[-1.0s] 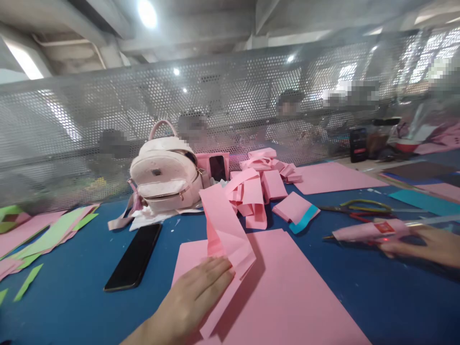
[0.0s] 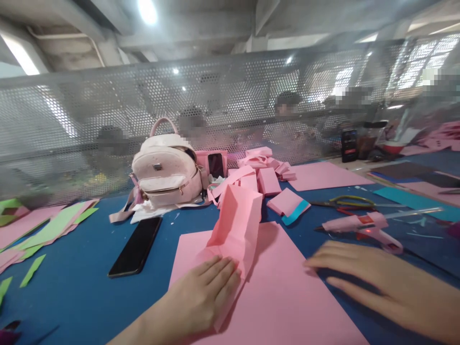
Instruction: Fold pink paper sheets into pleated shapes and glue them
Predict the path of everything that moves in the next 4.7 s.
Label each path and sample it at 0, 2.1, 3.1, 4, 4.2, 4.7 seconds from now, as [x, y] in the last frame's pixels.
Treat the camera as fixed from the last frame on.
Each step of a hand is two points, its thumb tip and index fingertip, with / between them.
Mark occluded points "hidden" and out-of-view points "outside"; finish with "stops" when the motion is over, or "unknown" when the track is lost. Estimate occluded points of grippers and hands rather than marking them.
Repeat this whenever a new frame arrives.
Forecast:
folded pink paper strip: [235, 240] hidden [236, 233] [237, 230] [233, 232] [233, 233]

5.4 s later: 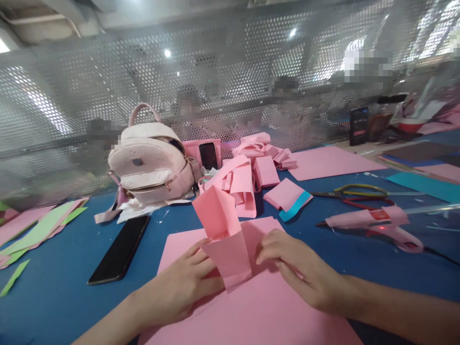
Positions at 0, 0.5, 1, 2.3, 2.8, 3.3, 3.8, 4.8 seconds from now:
left hand: [208, 286]/[225, 294] [219, 289]/[221, 298] [219, 284]/[228, 295] [218, 276]/[222, 285] [216, 275]/[218, 289] [217, 281]/[223, 288] [210, 285]/[227, 284] [218, 277]/[237, 289]
right hand: [278, 262]/[259, 266] [281, 262]/[263, 266] [279, 262]/[261, 266] [272, 254]/[261, 263] [275, 256]/[261, 262] [275, 254]/[263, 261] [271, 252]/[265, 260] [277, 263]/[264, 270]

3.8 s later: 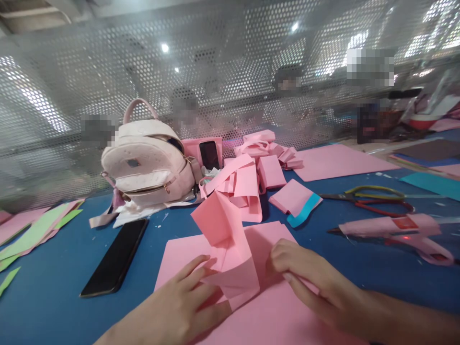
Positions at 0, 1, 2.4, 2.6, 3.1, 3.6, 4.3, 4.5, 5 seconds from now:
folded pink paper strip: [229, 248] [232, 252] [236, 251] [231, 245] [232, 249] [235, 249] [227, 244] [220, 240] [216, 239]
left hand: [214, 309]/[233, 306] [224, 299]/[246, 314] [243, 297]/[246, 318] [238, 291]/[240, 312] [231, 293]/[237, 315] [237, 295]/[229, 328] [224, 286]/[221, 314] [219, 281]/[218, 310] [217, 278]/[216, 305]
right hand: [287, 272]/[280, 283] [295, 286]/[280, 296] [302, 295]/[285, 308] [297, 291]/[283, 306] [290, 285]/[276, 299] [290, 285]/[275, 297] [291, 292]/[280, 310] [290, 295]/[291, 322] [292, 315]/[298, 341]

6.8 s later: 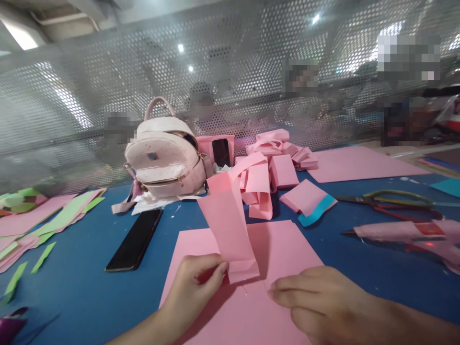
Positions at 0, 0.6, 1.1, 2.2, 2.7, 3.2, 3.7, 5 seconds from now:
folded pink paper strip: [229, 228] [228, 228] [230, 228] [224, 229] [216, 237] [215, 237] [209, 236] [207, 235]
left hand: [226, 261]/[219, 288] [226, 263]/[220, 287] [226, 263]/[218, 287] [220, 265]/[215, 289] [217, 277]/[214, 304] [216, 277]/[213, 304] [214, 276]/[206, 304] [213, 273]/[201, 300]
right hand: [302, 323]/[284, 326] [299, 304]/[282, 316] [277, 284]/[275, 297] [250, 292]/[260, 295] [262, 289]/[264, 289] [257, 309]/[271, 313] [268, 311]/[273, 317] [263, 299]/[263, 308]

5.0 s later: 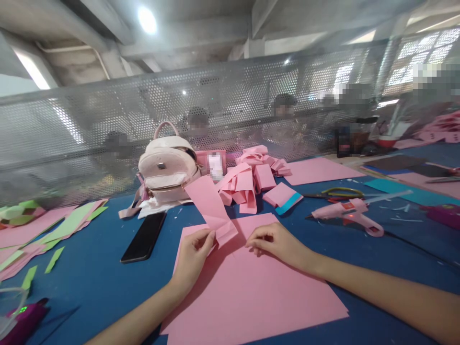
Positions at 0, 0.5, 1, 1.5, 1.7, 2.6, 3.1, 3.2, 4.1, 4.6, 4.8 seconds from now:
left hand: [217, 230]/[209, 249] [214, 230]/[207, 250] [214, 231]/[207, 250] [214, 230]/[208, 250] [215, 231]/[209, 251] [215, 231]/[210, 251] [215, 232]/[209, 250] [214, 231]/[208, 249] [221, 240]/[214, 252] stops
right hand: [247, 243]/[248, 251] [226, 249]/[229, 260] [223, 252]/[223, 254] [227, 250]/[231, 251] [231, 244]/[234, 248] [235, 258]/[236, 262] [235, 258]/[234, 266] [235, 258]/[235, 267] [238, 261]/[240, 269] [247, 247]/[252, 252] [249, 249]/[251, 253]

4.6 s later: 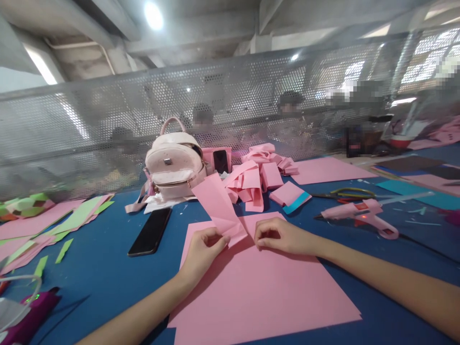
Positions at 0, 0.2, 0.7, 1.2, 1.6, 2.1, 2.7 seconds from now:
right hand: [257, 245]/[261, 250] [258, 247]/[261, 252] [261, 253]/[263, 258] [263, 257]/[265, 262] [258, 249]/[260, 255] [262, 258]/[263, 261] [257, 254]/[258, 257]

